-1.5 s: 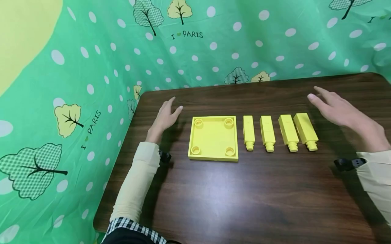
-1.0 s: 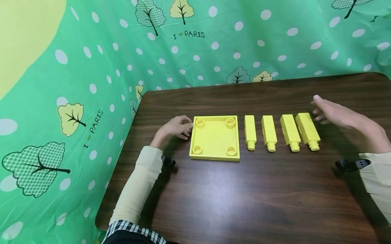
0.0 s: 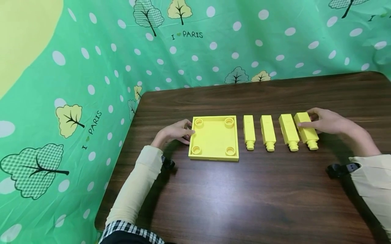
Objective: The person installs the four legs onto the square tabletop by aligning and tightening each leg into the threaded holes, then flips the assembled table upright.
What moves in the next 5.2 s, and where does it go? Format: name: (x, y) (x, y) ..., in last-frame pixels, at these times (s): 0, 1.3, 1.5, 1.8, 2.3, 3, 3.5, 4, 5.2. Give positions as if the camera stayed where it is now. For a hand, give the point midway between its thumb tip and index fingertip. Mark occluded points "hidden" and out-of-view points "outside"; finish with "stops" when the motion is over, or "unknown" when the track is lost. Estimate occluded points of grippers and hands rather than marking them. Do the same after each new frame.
yellow table leg: (306, 129) (303, 111) (299, 109) (293, 107) (284, 104) (273, 102) (261, 100) (242, 103) (214, 108)
right hand: (311, 118) (313, 98) (307, 97) (302, 93) (294, 90) (284, 88) (272, 86) (253, 92) (223, 99)

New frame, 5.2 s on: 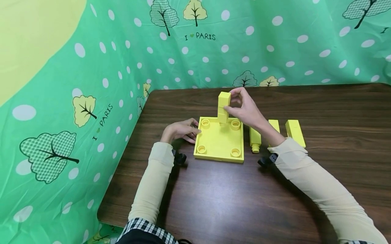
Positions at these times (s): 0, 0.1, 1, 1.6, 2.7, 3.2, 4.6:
yellow table leg: (224, 109) (221, 110) (209, 110) (206, 110) (204, 113) stops
right hand: (233, 100) (231, 102) (220, 103) (216, 103) (213, 107) (210, 101) (209, 103)

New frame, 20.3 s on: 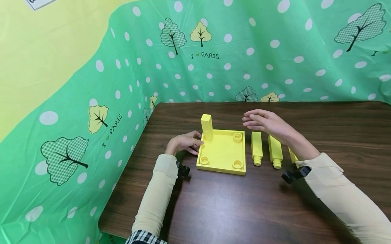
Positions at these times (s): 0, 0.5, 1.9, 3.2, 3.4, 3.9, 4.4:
yellow table leg: (293, 155) (293, 155) (293, 155) (293, 155) (299, 154) (297, 153) (300, 153)
right hand: (255, 114) (271, 118) (307, 128) (306, 138) (304, 140) (303, 139) (309, 137)

